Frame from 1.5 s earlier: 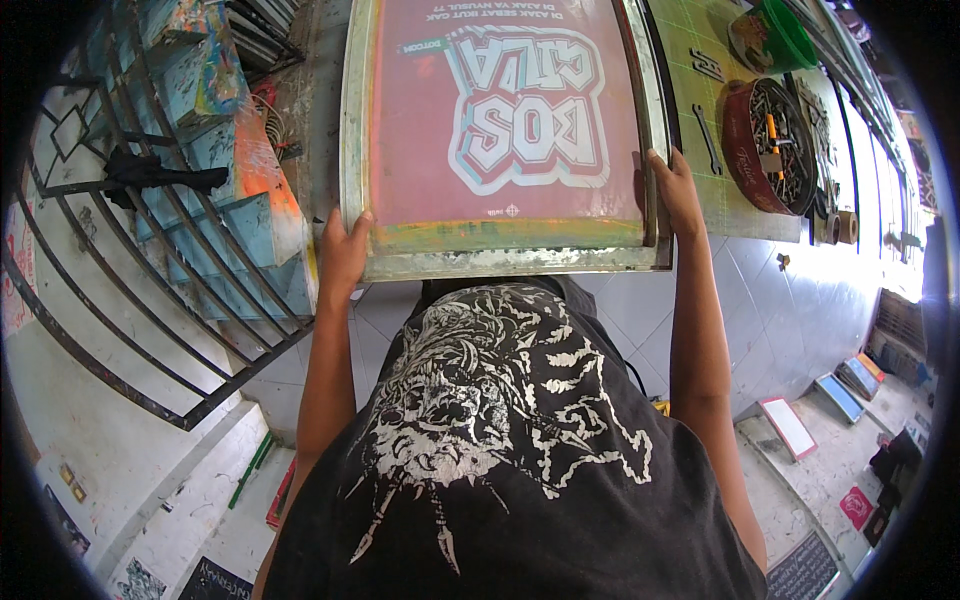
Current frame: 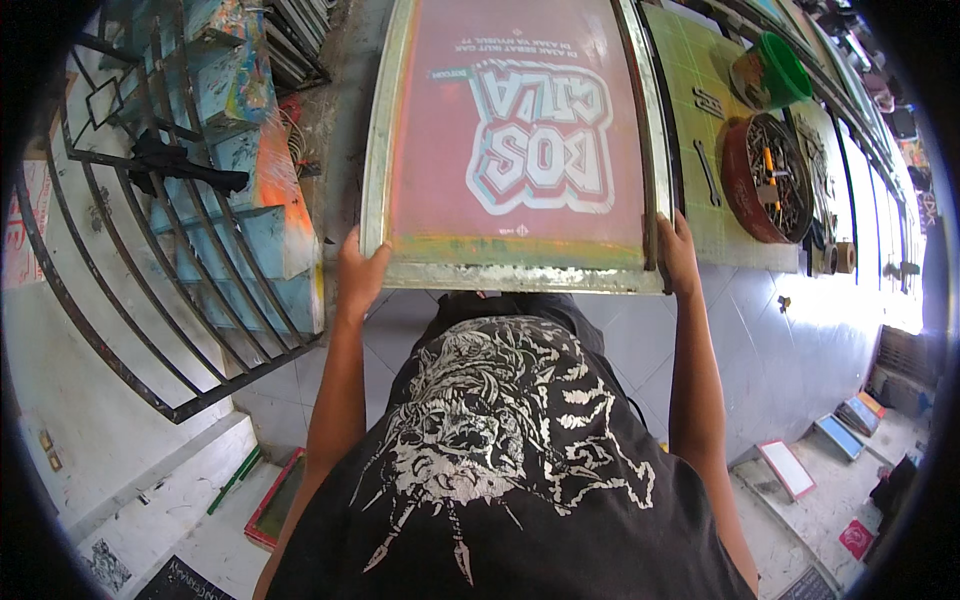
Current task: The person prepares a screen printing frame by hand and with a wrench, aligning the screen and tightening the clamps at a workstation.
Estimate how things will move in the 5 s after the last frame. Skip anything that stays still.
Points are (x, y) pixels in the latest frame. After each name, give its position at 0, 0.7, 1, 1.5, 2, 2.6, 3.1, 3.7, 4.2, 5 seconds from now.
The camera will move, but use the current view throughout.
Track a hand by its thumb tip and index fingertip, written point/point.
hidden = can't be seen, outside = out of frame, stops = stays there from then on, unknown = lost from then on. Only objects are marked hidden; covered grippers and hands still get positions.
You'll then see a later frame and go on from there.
metal screen printing frame with pink mesh: (518, 99) (510, 113) (520, 115) (536, 145) (540, 153) (522, 116) (516, 113) (519, 149) (515, 118) (515, 98)
left hand: (385, 243)/(378, 227) (388, 260)/(361, 226) (389, 270)/(367, 234) (412, 208)/(391, 149) (485, 156)/(479, 100) (486, 150)/(479, 98) (537, 91)/(538, 45) unknown
right hand: (659, 214)/(653, 211) (664, 232)/(661, 222) (669, 247)/(668, 234) (674, 262)/(674, 251) (677, 268)/(683, 252) (669, 258)/(670, 245) (665, 264)/(667, 255) (664, 265)/(665, 257) (661, 273)/(666, 268) (639, 98)/(656, 91)

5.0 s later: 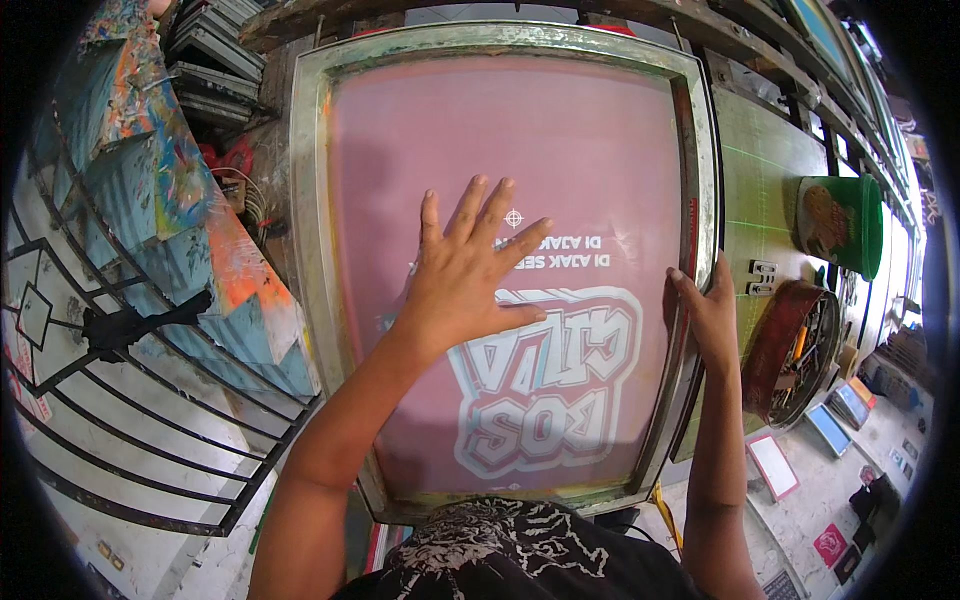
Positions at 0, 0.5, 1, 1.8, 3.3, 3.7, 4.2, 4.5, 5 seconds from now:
metal screen printing frame with pink mesh: (507, 297) (509, 298) (510, 292) (511, 292) (518, 274) (529, 313) (523, 285) (510, 283) (510, 283)
right hand: (678, 281)/(700, 250) (676, 281)/(688, 255) (676, 283)/(687, 255) (677, 285)/(686, 257) (671, 338)/(709, 305) (495, 525)/(504, 488) (492, 522)/(507, 482) (496, 525)/(507, 483) (579, 276)/(590, 235)

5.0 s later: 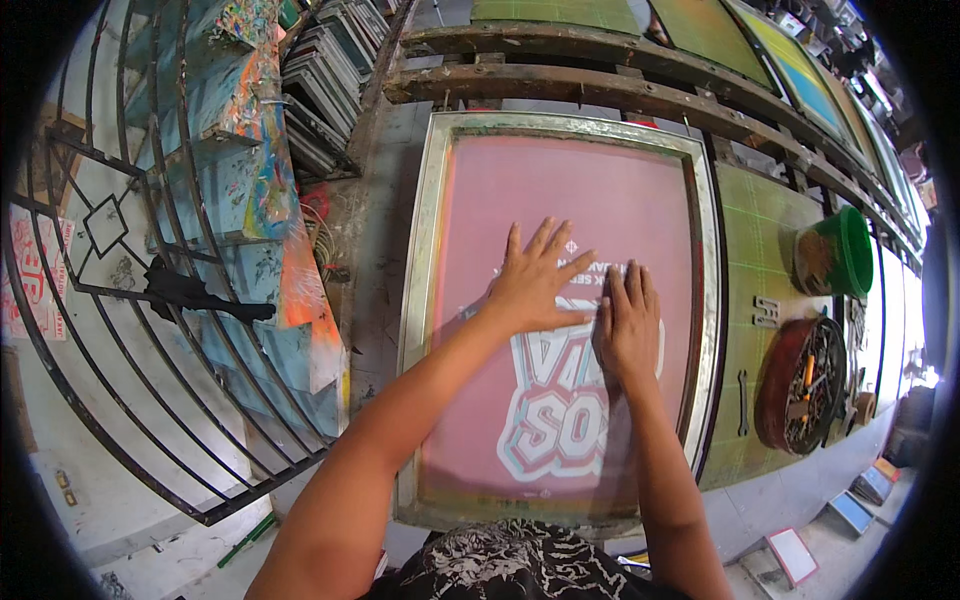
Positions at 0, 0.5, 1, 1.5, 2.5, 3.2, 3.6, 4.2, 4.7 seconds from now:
open-ended steel wrench: (742, 403) (742, 403) (742, 403) (742, 403) (742, 403) (745, 398) (748, 400) (709, 129) (687, 92)
right hand: (614, 298)/(623, 266) (605, 307)/(612, 271) (606, 309)/(613, 274) (606, 306)/(615, 273) (696, 121)/(689, 114) (749, 399)/(758, 382) (749, 416)/(755, 401) (728, 126)/(719, 126) (701, 120)/(703, 124)

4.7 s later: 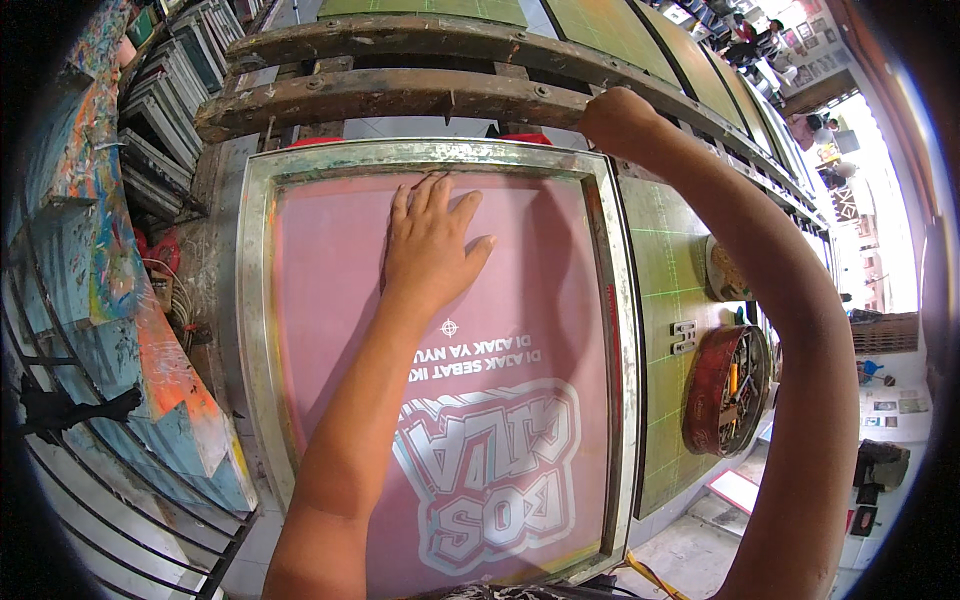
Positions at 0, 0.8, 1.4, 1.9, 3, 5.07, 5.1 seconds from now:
open-ended steel wrench: (594, 99) (602, 101) (589, 106) (482, 118) (257, 140) (275, 276) (275, 276)
left hand: (486, 240)/(474, 193) (491, 237)/(476, 191) (487, 241)/(475, 192) (487, 235)/(470, 193) (502, 232)/(482, 195) (495, 214)/(493, 191) (493, 214)/(491, 190)
right hand: (607, 131)/(608, 134) (614, 135)/(621, 133) (604, 138)/(615, 131) (507, 117)/(502, 110) (292, 119)/(302, 112) (270, 137)/(309, 123) (271, 137)/(308, 123)

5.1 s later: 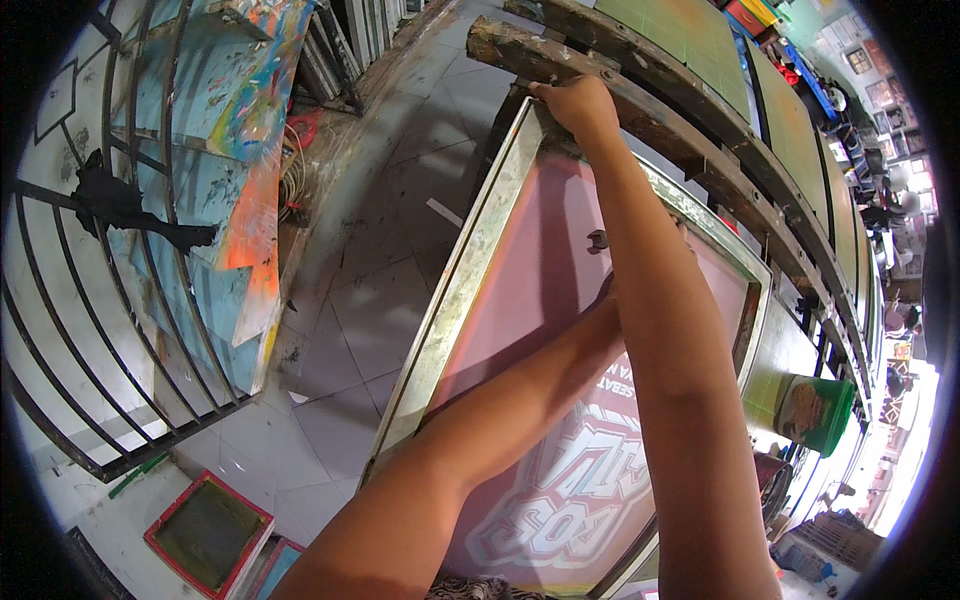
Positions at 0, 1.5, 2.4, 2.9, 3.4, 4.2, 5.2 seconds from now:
left hand: (688, 273)/(693, 254) (697, 286)/(701, 252) (683, 284)/(693, 264) (672, 255)/(695, 245) (681, 290)/(686, 241) stops
right hand: (528, 89)/(559, 98) (532, 98)/(534, 107) (543, 94)/(541, 99) (525, 83)/(541, 91) (673, 144)/(685, 149) (763, 239)/(755, 248) (761, 241)/(754, 249)

